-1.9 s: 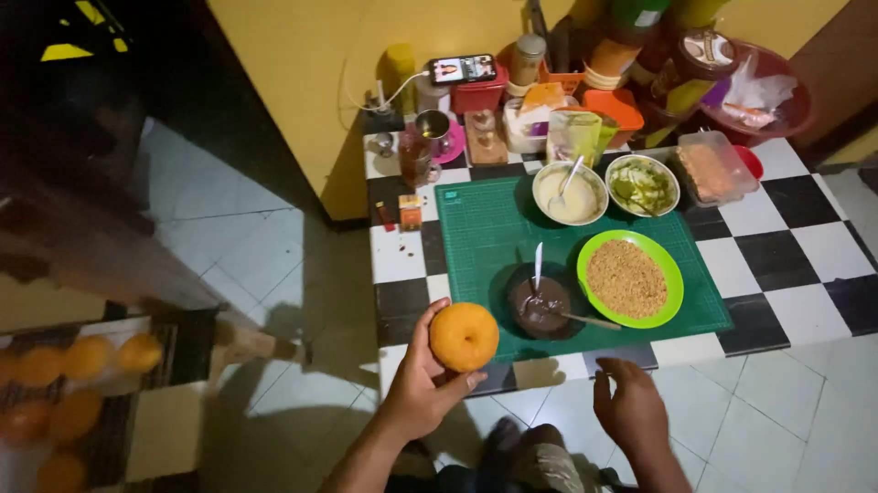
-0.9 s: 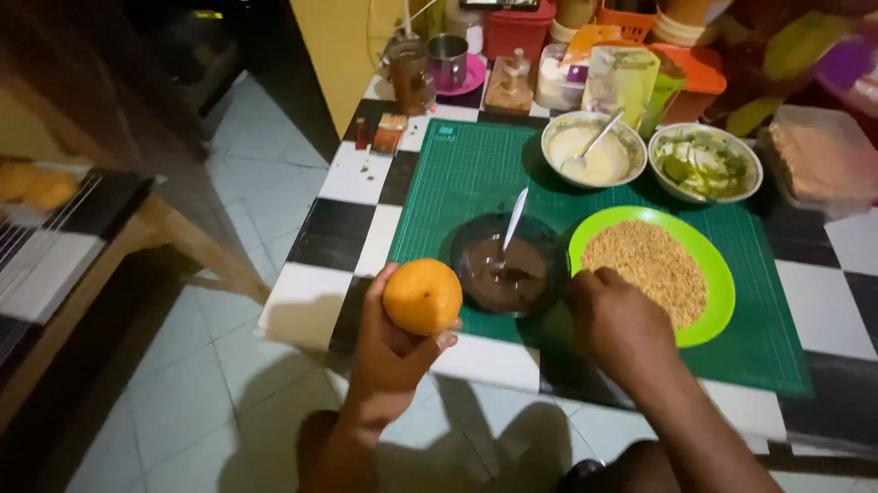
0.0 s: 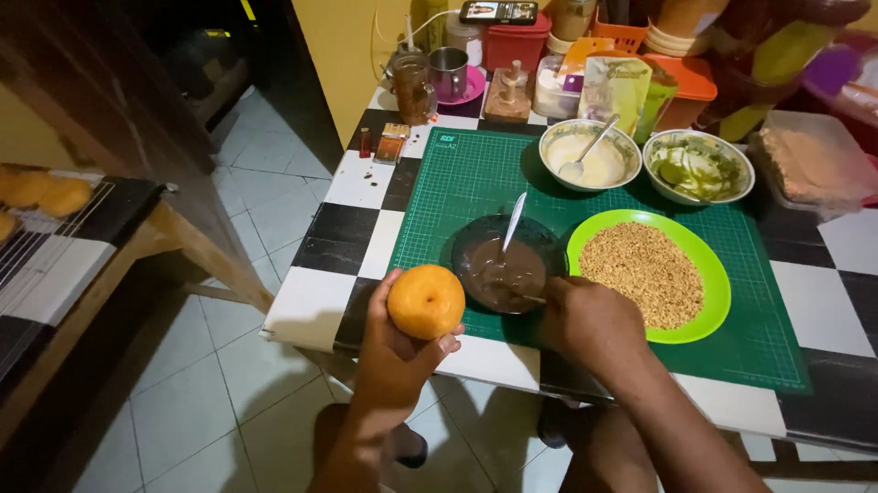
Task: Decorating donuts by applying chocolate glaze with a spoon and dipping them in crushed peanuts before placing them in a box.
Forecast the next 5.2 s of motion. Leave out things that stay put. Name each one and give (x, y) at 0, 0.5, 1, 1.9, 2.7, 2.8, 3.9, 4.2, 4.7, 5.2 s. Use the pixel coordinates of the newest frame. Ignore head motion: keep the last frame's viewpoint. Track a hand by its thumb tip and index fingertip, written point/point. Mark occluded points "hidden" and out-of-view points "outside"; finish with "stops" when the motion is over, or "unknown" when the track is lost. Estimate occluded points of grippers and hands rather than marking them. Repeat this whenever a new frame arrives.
ring donut: (425, 301) (425, 290) (427, 286) (489, 276) (490, 279) (492, 282) (494, 293) (489, 294) (493, 293) (487, 299)
metal glazing spoon: (532, 299) (529, 302) (536, 286) (542, 254) (537, 290) (531, 297) (540, 274) (548, 279) (533, 309) (529, 305)
left hand: (450, 338)/(399, 273) (454, 325)/(402, 263) (452, 322)/(400, 260) (512, 314)/(469, 247) (515, 318)/(469, 252) (516, 319)/(471, 254) (518, 335)/(477, 263) (518, 334)/(472, 273) (513, 336)/(473, 260) (519, 339)/(466, 262)
right hand: (547, 311)/(542, 303) (549, 310)/(543, 303) (559, 289)/(552, 297) (586, 278)/(582, 268) (593, 324)/(585, 313) (584, 329)/(577, 318) (590, 302)/(586, 297) (598, 312)/(590, 299) (584, 331)/(574, 322) (580, 334)/(566, 324)

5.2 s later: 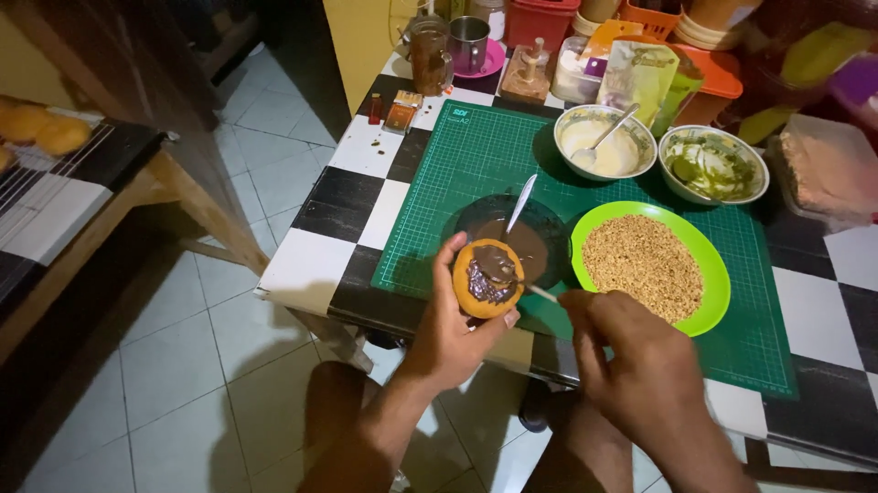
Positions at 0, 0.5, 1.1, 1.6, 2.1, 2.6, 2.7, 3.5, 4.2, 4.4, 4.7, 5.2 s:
metal glazing spoon: (530, 288) (521, 295) (523, 291) (527, 294) (539, 284) (538, 284) (532, 299) (540, 287) (533, 287) (523, 298) (530, 289) (522, 318)
left hand: (516, 321)/(470, 239) (511, 318)/(460, 254) (514, 321)/(461, 242) (516, 323)/(473, 240) (520, 320)/(475, 248) (518, 321)/(472, 248) (516, 319)/(472, 251) (521, 324)/(473, 257) (519, 318)/(464, 257) (515, 318)/(455, 244) (512, 321)/(462, 251) (511, 326)/(463, 253)
right hand: (577, 321)/(564, 310) (578, 331)/(560, 313) (583, 327)/(562, 311) (587, 330)/(565, 311) (591, 322)/(575, 302) (593, 324)/(576, 305) (597, 338)/(576, 320) (594, 326)/(581, 313) (589, 329)/(573, 311) (586, 339)/(564, 321) (595, 338)/(570, 312) (596, 367)/(563, 338)

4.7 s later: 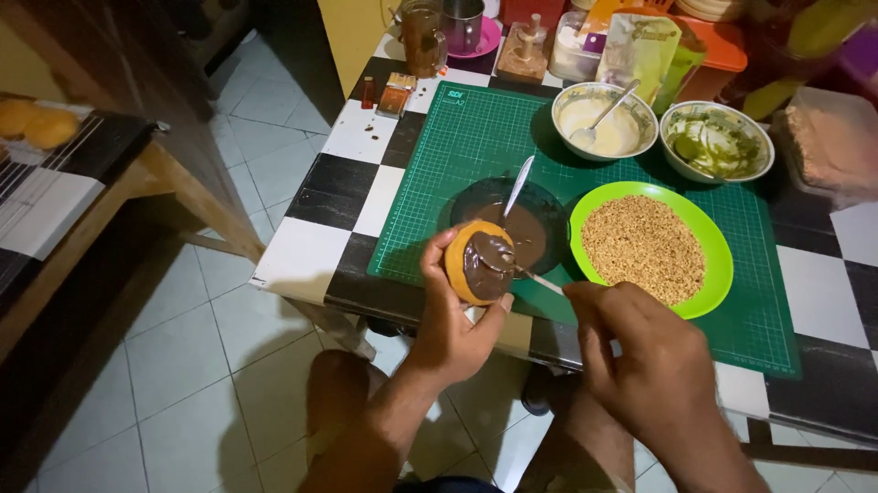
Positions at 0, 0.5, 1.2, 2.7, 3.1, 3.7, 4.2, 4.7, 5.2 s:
metal glazing spoon: (527, 273) (518, 303) (533, 278) (518, 292) (529, 282) (521, 290) (533, 282) (532, 282) (529, 288)
left hand: (509, 305)/(457, 236) (507, 310)/(458, 237) (509, 326)/(469, 246) (499, 312)/(447, 240) (506, 312)/(449, 250) stops
right hand: (593, 321)/(567, 295) (594, 350)/(560, 322) (597, 318)/(576, 297) (586, 336)/(563, 314) (594, 324)/(572, 306) (588, 333)/(566, 317) (592, 324)/(579, 308) (592, 326)/(578, 305) (595, 333)/(579, 315)

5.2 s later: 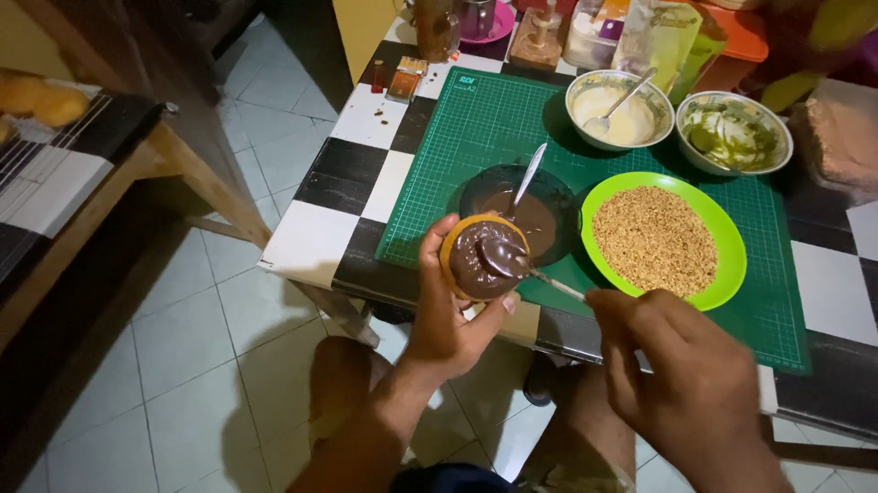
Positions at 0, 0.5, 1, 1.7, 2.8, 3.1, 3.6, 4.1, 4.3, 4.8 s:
ring donut: (484, 256) (484, 259) (486, 258) (484, 259) (523, 291) (555, 299) (636, 333) (671, 329) (708, 275) (649, 240)
metal glazing spoon: (539, 275) (552, 288) (561, 293) (589, 259) (564, 244) stops
left hand: (514, 305)/(460, 223) (511, 305)/(460, 224) (512, 303)/(461, 225) (512, 306)/(461, 226) (546, 338)/(509, 251) (576, 353)/(540, 256) (662, 384)/(641, 283) (659, 393)/(632, 273) (556, 315)/(541, 266) (448, 256)/(415, 214)
right hand: (606, 321)/(590, 303) (608, 318)/(617, 330) (619, 321)/(624, 326) (650, 300)/(637, 286) (713, 310)/(713, 293) (688, 308)/(689, 292) (665, 360)/(634, 314) (718, 357)/(670, 304) (721, 291)/(727, 270) (651, 251)/(661, 229)

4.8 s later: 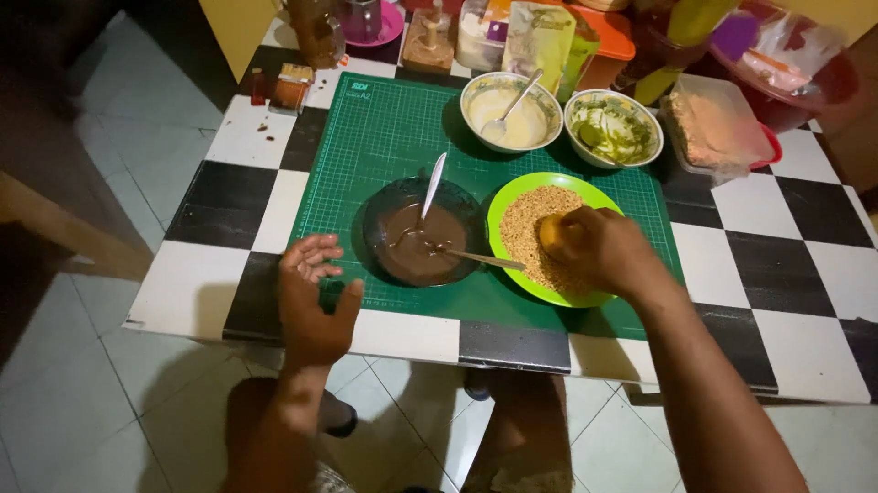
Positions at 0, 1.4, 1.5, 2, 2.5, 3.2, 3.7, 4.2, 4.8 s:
ring donut: (557, 236) (556, 233) (556, 234) (556, 232) (576, 223) (614, 219) (591, 227) (582, 242) (614, 220)
right hand: (560, 247)/(566, 224) (551, 249)/(560, 221) (563, 250)/(565, 225) (554, 246)/(563, 214) (588, 220)/(583, 203) (654, 209)/(614, 211) (603, 230)/(603, 198) (584, 266)/(590, 225) (650, 219)/(634, 205)

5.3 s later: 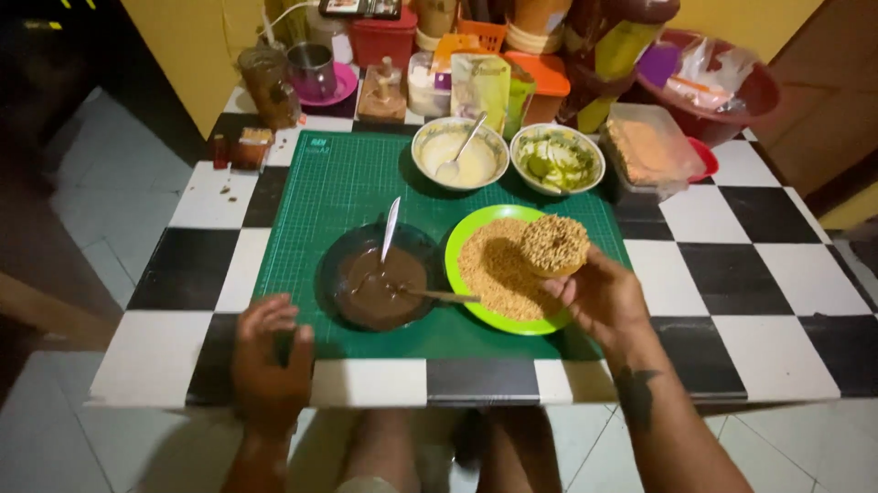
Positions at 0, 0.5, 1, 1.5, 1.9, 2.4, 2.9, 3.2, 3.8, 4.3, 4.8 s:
ring donut: (554, 245) (527, 210) (563, 130) (574, 107) (578, 125) (614, 134) (729, 159) (786, 160) (763, 147) outside outside
left hand: (301, 330)/(280, 301) (486, 247)/(459, 210) (565, 147)/(508, 113) (594, 111)/(526, 75) (590, 134)/(529, 106) (624, 182)/(541, 118) (784, 180)/(700, 117) (824, 195)/(732, 121) (820, 173)/(728, 100) outside outside
right hand: (586, 246)/(558, 236) (560, 207)/(529, 196) (610, 149)/(565, 140) (621, 137)/(581, 129) (629, 154)/(596, 138) (672, 140)/(605, 132) (794, 177)/(748, 167) outside/(809, 163) (869, 163)/(792, 158) outside outside

